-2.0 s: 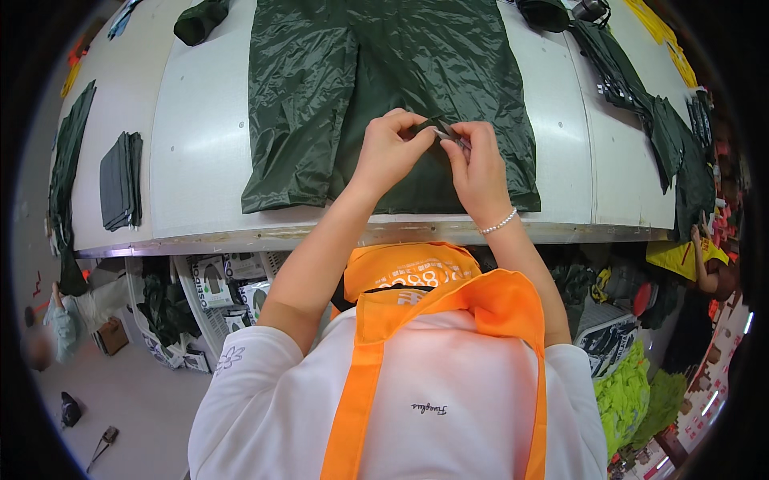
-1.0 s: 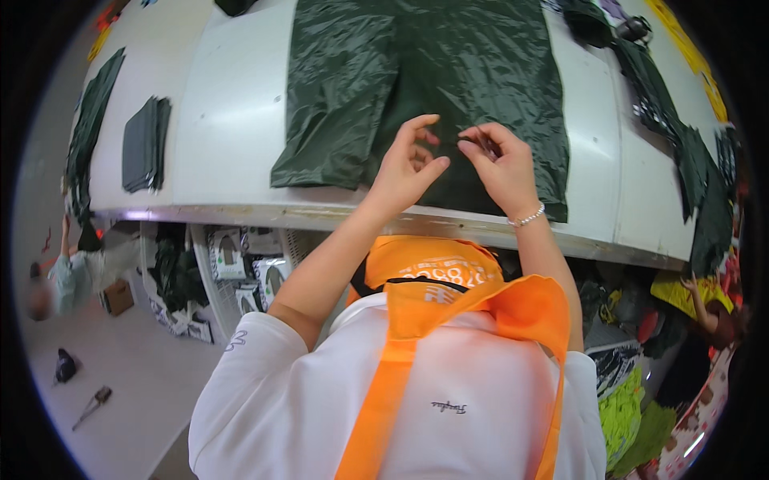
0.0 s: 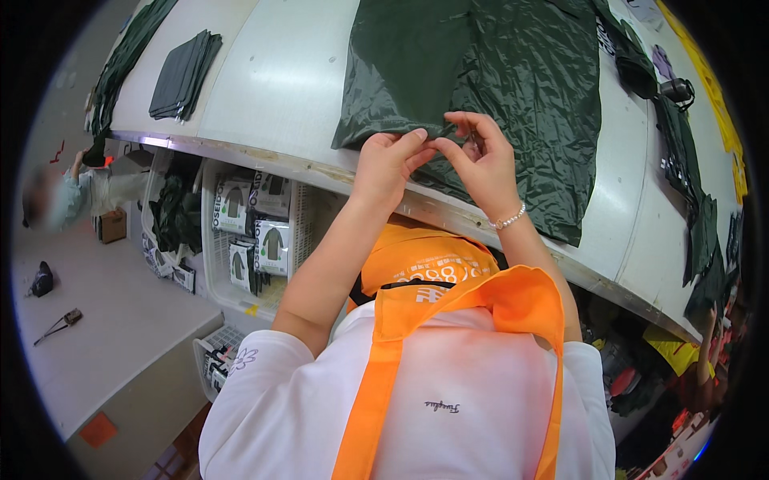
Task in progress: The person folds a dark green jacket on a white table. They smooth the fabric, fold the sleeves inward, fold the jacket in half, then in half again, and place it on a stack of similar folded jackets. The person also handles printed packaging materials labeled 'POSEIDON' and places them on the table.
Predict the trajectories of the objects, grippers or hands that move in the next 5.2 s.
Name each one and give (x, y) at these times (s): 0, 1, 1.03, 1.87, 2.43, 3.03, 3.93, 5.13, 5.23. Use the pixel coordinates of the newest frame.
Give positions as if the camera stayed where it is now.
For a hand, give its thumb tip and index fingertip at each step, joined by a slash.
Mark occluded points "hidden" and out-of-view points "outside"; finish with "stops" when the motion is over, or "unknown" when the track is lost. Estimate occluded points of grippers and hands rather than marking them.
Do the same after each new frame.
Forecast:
dark green rain jacket: (481, 72) (488, 69) (488, 69) (489, 66) (493, 59) (498, 65) (497, 64) (490, 67) (476, 69)
pink thread snips: (471, 142) (474, 130) (474, 130) (495, 102) (521, 96) (481, 99) (481, 98) (549, 258) (560, 277)
left hand: (420, 132)/(426, 132) (445, 116)/(447, 113) (446, 116)/(448, 113) (447, 142)/(442, 134) (453, 101)/(451, 97) (458, 90)/(458, 85) (463, 97)/(464, 93) (463, 142)/(463, 105) (440, 165)/(442, 127)
right hand: (440, 144)/(455, 115) (476, 136)/(485, 123) (476, 136)/(484, 123) (470, 104)/(475, 92) (488, 88)/(492, 84) (482, 103)/(491, 97) (481, 102)/(490, 99) (554, 261)/(557, 255) (564, 278)/(570, 271)

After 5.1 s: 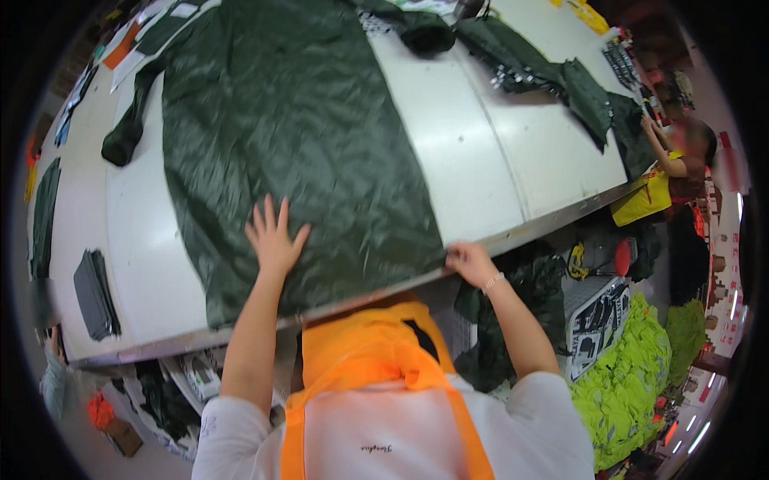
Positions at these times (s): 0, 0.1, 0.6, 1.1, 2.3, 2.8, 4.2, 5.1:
dark green rain jacket: (294, 138) (288, 147) (247, 174) (234, 183) outside (196, 250) (185, 229) (149, 252)
pink thread snips: (453, 253) (476, 258) (532, 140) (541, 147) stops
left hand: (304, 230)/(282, 201) (301, 261)/(280, 233) (265, 372)/(262, 375) (310, 89)/(283, 106) outside (186, 429)/(180, 427) (129, 260)/(113, 257) (111, 308)/(107, 308)
right hand: (453, 257)/(453, 249) (475, 262)/(477, 249) (538, 131)/(541, 126) (345, 200)/(349, 196) (690, 405)/(700, 402) (83, 114)/(77, 84) (248, 130)/(240, 107) (217, 185)/(211, 165)

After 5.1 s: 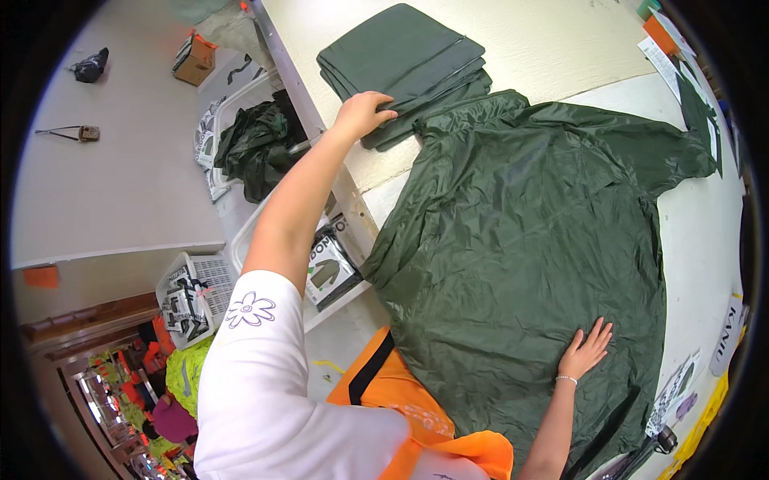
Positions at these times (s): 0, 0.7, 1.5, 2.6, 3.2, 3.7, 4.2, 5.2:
dark green rain jacket: (529, 264) (529, 264) (529, 264) (523, 256) (531, 293) stops
left hand: (395, 115)/(387, 99) (345, 51)/(350, 58) (363, 87)/(366, 79) (344, 254)/(338, 273) (507, 364)/(534, 337) (517, 368)/(540, 352) (538, 442)/(557, 431) (538, 444)/(557, 432)

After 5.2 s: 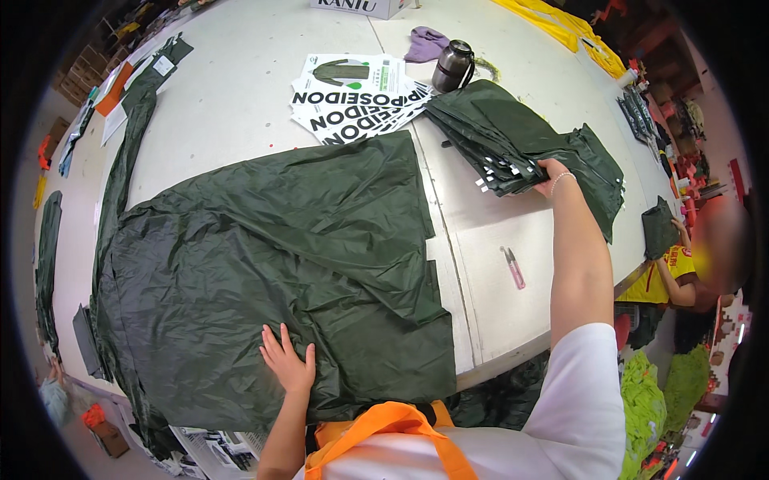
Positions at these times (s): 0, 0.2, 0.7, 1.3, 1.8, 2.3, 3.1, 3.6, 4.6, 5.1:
bundle of dark green pouches: (495, 138) (492, 138) (491, 140) (494, 142) (506, 136) (506, 132) (537, 95) (256, 209) (140, 335) (148, 347)
right hand: (538, 159)/(533, 161) (531, 168)/(529, 171) (527, 161)/(534, 171) (532, 162)/(539, 169) (558, 150)/(547, 153) (562, 114)/(557, 119) (615, 67)/(597, 58) (237, 53)/(229, 76) (183, 348)/(190, 332) (186, 323)/(198, 322)

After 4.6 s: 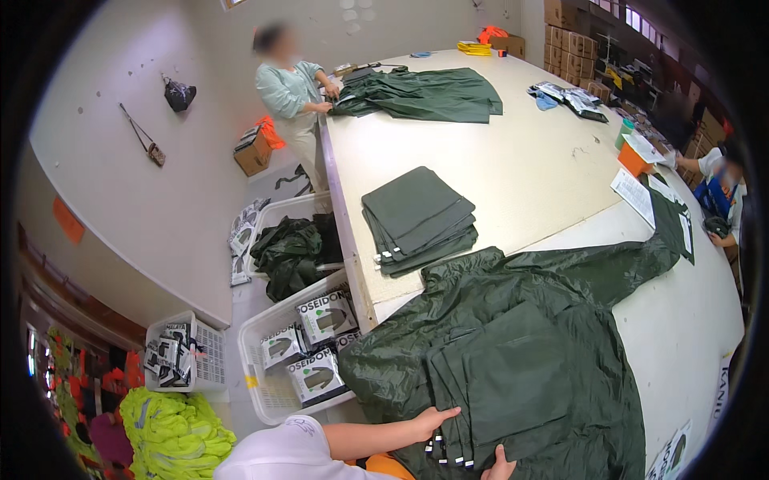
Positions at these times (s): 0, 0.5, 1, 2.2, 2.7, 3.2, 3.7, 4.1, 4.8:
bundle of dark green pouches: (502, 384) (486, 399) (495, 400) (476, 368) (493, 394) (496, 418) stops
stack of POSEIDON printed sheets: (661, 477) (661, 477) (661, 477) (662, 464) hidden outside outside outside outside
left hand: (460, 409)/(461, 412) (449, 408)/(449, 409) (446, 402)/(445, 399) (433, 395)/(428, 392) (441, 400)/(428, 364) (526, 474)/(532, 474) (496, 468)/(507, 468) (502, 455)/(512, 450) (484, 466)/(498, 462)
right hand: (497, 445)/(507, 439) (531, 455)/(525, 457) (499, 461)/(502, 457) unknown

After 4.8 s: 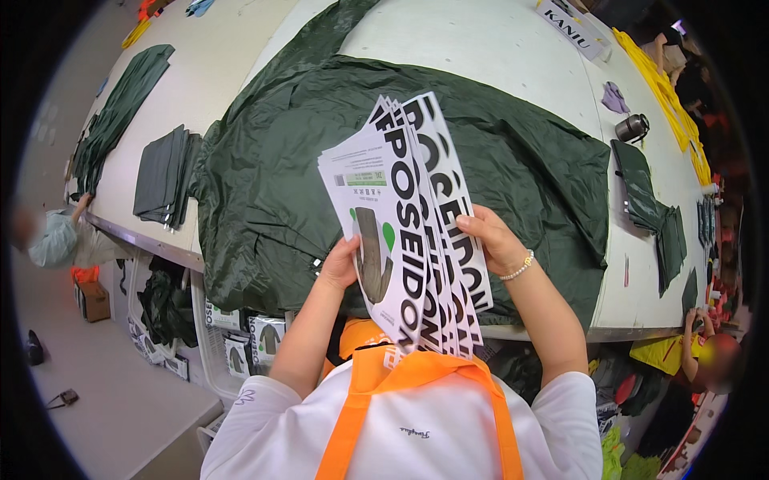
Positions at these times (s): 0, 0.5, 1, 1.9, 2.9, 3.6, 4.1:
left hand: (357, 236)/(372, 223) (357, 241)/(375, 232) (366, 232)/(383, 227) (355, 233)/(380, 227) (360, 200)/(382, 196) (365, 197)/(394, 194) (377, 201)/(390, 194)
right hand: (457, 220)/(435, 214) (455, 233)/(424, 231) (447, 216)/(408, 221) (450, 234)/(458, 243) (454, 205)/(448, 207) (449, 186)/(438, 193) (478, 185)/(467, 175)

